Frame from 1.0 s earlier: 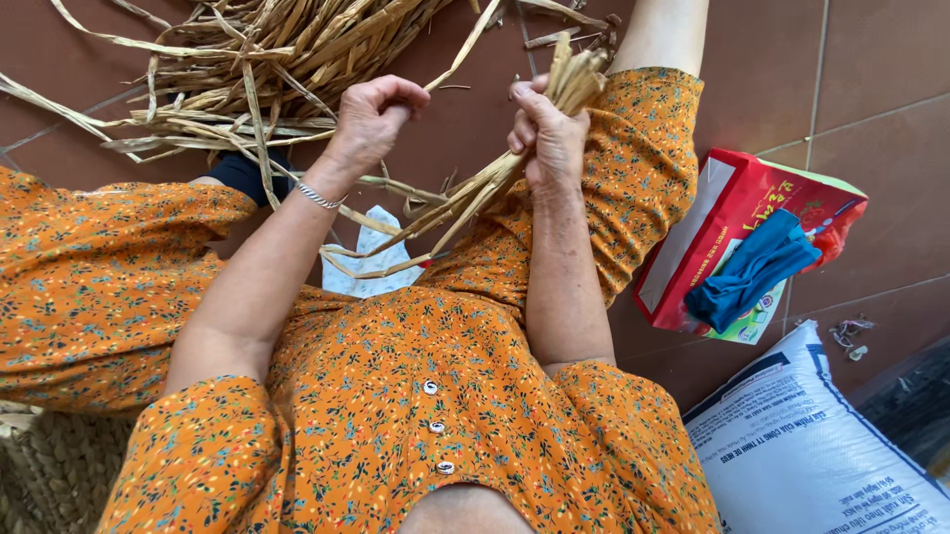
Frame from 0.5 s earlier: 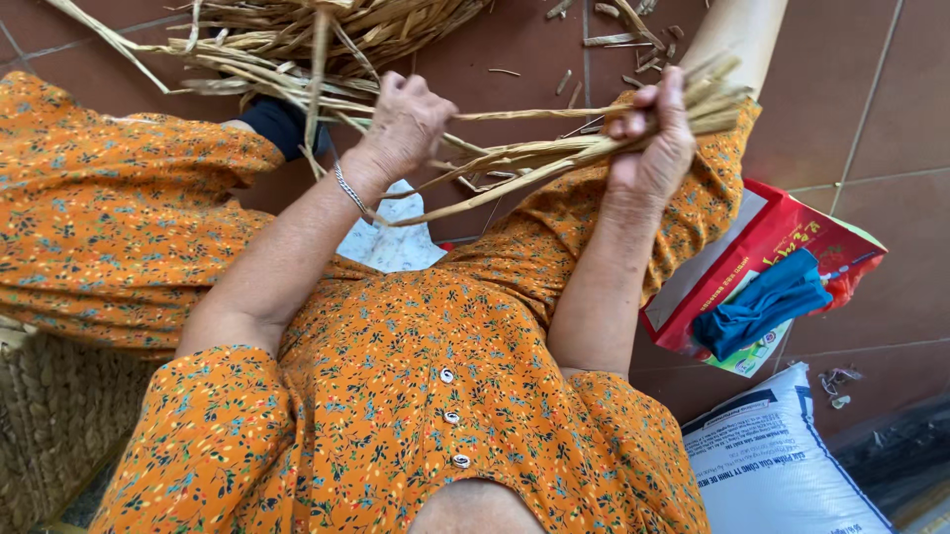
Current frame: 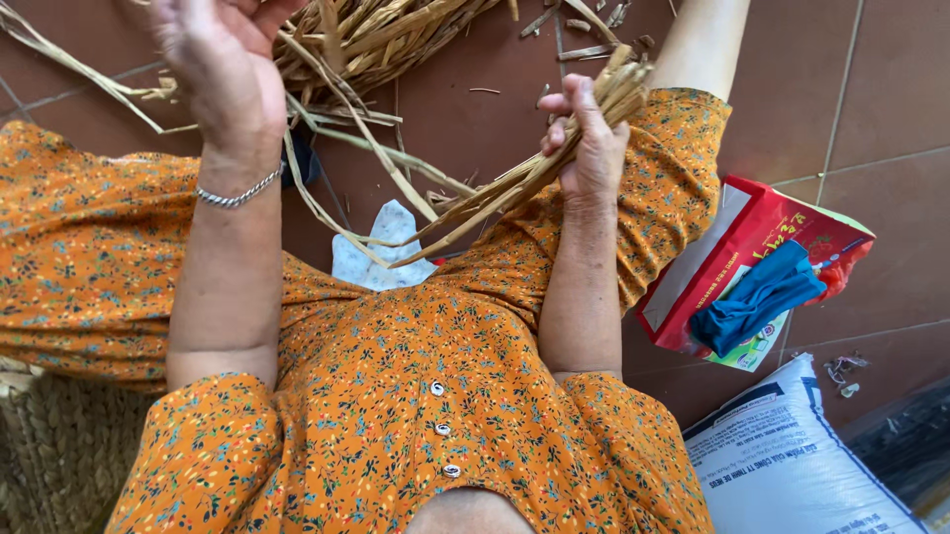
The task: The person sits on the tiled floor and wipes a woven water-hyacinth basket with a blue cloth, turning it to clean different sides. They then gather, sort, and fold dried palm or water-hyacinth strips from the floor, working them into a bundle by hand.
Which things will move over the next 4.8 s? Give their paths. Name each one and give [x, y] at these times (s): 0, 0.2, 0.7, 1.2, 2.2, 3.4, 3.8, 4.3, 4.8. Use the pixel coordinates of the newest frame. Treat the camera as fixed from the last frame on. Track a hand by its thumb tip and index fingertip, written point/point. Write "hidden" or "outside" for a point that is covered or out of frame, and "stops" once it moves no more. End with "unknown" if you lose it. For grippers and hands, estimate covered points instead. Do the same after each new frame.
bundle of dried water-hyacinth strips: [542, 166] [509, 165] [508, 174] [472, 166] [495, 137] [509, 139] [493, 142] [487, 132] [487, 135]
thin pale dried strip: [269, 44] outside [355, 44] [766, 383] [767, 225] stops
right hand: [584, 83]/[569, 82] [554, 82]/[523, 77] [555, 93]/[535, 80] [497, 87]/[481, 83] [545, 59]/[527, 55] [547, 32]/[540, 61] [491, 53]/[494, 45] [492, 41]/[484, 49] [485, 43]/[482, 47]

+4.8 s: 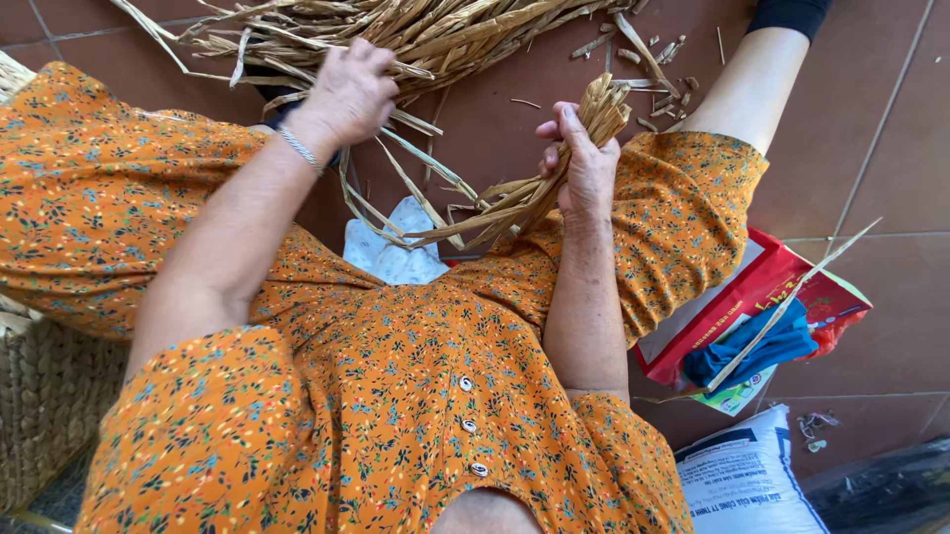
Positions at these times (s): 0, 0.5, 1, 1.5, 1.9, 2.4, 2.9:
bundle of dried water-hyacinth strips: [549, 187] [536, 179] [568, 201] [555, 203] [550, 206] [546, 198] [551, 181]
flat tan dried strip: [404, 71] [511, 93] hidden hidden hidden hidden hidden
wide golden-brown dried strip: hidden hidden hidden hidden [385, 49] [359, 64] [514, 75]
left hand: [377, 93]/[373, 84] [479, 116]/[492, 114] [418, 184]/[410, 187] [397, 114]/[402, 100] [382, 63]/[378, 63] [354, 93]/[351, 79] [536, 74]/[537, 91]
right hand: [569, 109]/[563, 109] [549, 117]/[542, 99] [601, 124]/[588, 128] [570, 124]/[559, 129] [561, 129]/[550, 134] [554, 122]/[546, 125] [574, 110]/[570, 95]

